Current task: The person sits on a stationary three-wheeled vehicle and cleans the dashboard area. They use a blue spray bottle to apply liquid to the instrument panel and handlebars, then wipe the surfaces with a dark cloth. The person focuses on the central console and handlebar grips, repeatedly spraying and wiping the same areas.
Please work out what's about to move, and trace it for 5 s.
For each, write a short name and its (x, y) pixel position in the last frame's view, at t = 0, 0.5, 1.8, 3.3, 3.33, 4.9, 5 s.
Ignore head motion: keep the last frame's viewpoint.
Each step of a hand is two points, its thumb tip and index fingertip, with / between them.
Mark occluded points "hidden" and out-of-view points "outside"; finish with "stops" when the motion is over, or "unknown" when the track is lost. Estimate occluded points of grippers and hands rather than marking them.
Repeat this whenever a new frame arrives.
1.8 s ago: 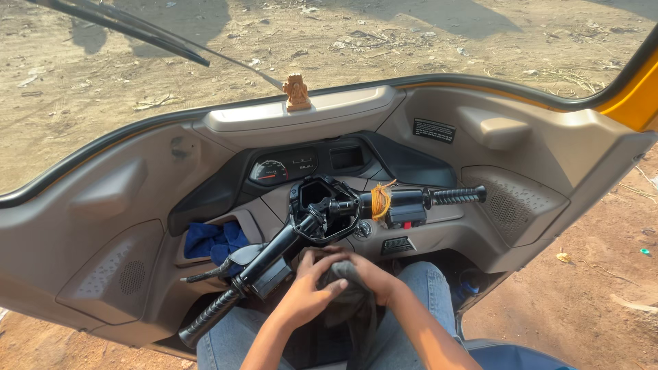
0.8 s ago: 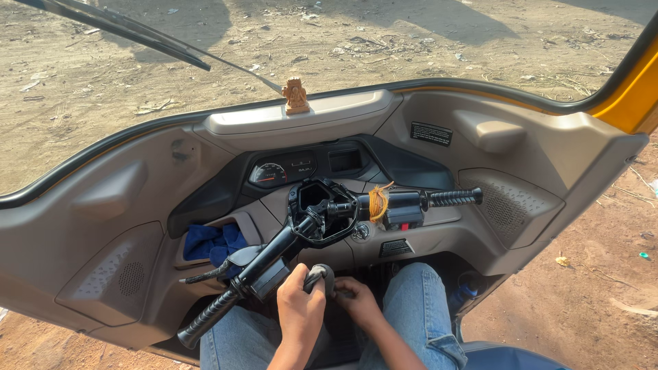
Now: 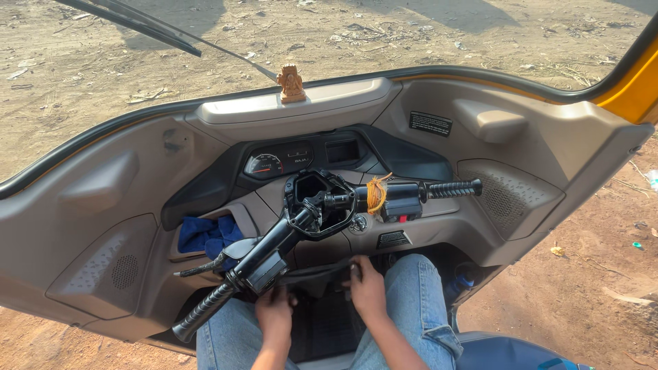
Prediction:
dark grey cloth: (317, 274) (317, 256) (325, 250) (314, 242) (313, 242) (321, 238) (321, 238)
left hand: (282, 281)/(290, 288) (286, 256)/(281, 253) (305, 253)/(308, 237) (298, 276)/(300, 262) (297, 276)/(300, 263) (306, 306)/(316, 290) (315, 315)/(325, 299)
right hand: (353, 267)/(350, 259) (343, 237)/(338, 228) (344, 209)/(340, 207) (344, 228)/(344, 204) (344, 228)/(345, 205) outside/(550, 350) (527, 345)/(523, 317)

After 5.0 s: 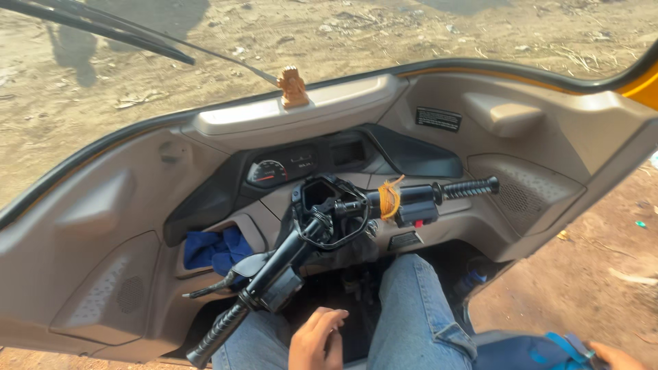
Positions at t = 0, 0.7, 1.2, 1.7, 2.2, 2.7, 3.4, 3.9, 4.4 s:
blue oil can with long spout: (563, 355) (335, 329) (333, 292) (368, 285) (409, 275) (406, 275) (408, 287) (404, 292) (401, 294)
black handlebar twist grip with lever: (219, 332) (219, 332) (219, 332) (219, 332) (208, 326) (220, 318) (214, 314) (215, 323) (217, 322)
left hand: (333, 331)/(343, 314) (305, 305)/(350, 294) (300, 295)/(343, 273) (352, 304)/(369, 274) (235, 324)/(222, 273) (240, 299)/(225, 283) (235, 311)/(232, 298) (239, 295)/(225, 296) (237, 305)/(226, 293)
right hand: (556, 350)/(549, 320) (373, 365)/(360, 361) (407, 301)/(390, 298) (438, 272)/(430, 298) (486, 261)/(457, 279) (478, 257)/(456, 277) (463, 262)/(460, 280) (457, 269)/(453, 286) (451, 269)/(444, 285)

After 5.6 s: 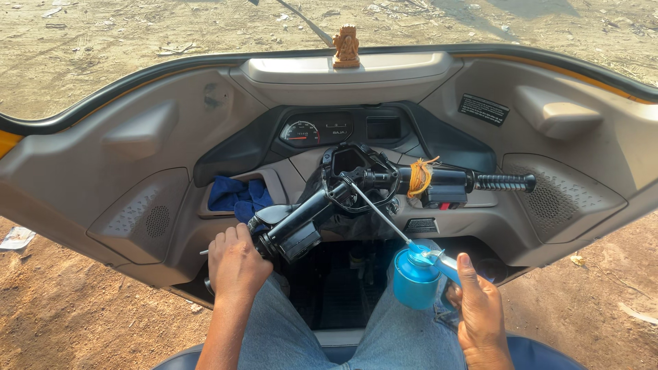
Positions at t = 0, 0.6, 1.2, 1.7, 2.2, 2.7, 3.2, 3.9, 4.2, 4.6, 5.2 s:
left hand: (253, 257)/(246, 242) (253, 256)/(246, 240) (253, 256)/(246, 240) (253, 257)/(247, 242) (257, 259)/(248, 250) (255, 243)/(245, 244) (253, 263)/(252, 253) (255, 243)/(245, 241) stops

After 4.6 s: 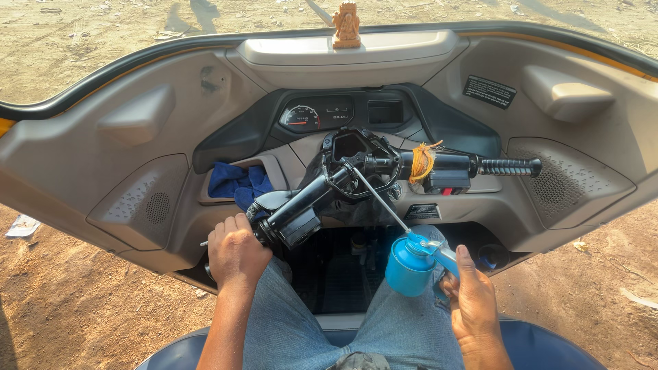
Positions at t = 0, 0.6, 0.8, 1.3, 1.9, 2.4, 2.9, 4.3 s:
right hand: (465, 250)/(452, 272) (464, 251)/(447, 272) (462, 249)/(450, 274) (462, 250)/(451, 274) (451, 259)/(442, 281) (458, 261)/(447, 271) (454, 256)/(445, 267) (453, 252)/(445, 266)

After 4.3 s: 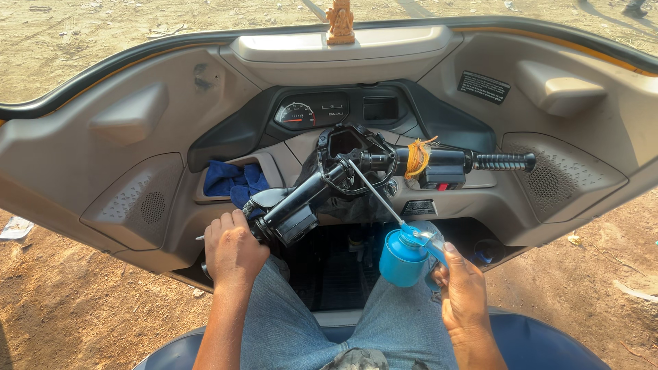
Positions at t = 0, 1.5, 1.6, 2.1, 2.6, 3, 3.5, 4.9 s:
left hand: (254, 240)/(242, 225) (320, 210)/(325, 199) (315, 207)/(321, 196) (310, 205)/(320, 197) (312, 202)/(322, 194) (313, 203)/(323, 195) (315, 205)/(323, 196) (306, 198)/(323, 191)

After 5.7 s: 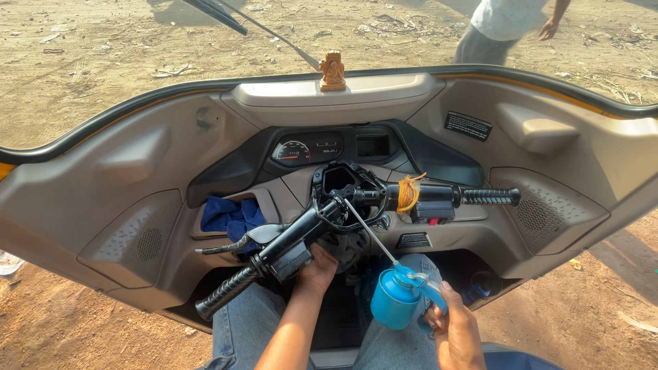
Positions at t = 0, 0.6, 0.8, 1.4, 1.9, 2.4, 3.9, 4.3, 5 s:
left hand: (303, 231)/(317, 219) (305, 228)/(320, 219) (305, 227)/(321, 218) (307, 225)/(322, 221) (310, 223)/(320, 218) (316, 229)/(322, 225) (303, 229)/(320, 219) stops
right hand: (449, 285)/(441, 306) (448, 286)/(441, 308) (448, 288)/(436, 302) (448, 289)/(440, 306) (448, 288)/(443, 305) (459, 298)/(445, 305) (444, 294)/(431, 306) (444, 292)/(432, 306) (440, 284)/(431, 303)

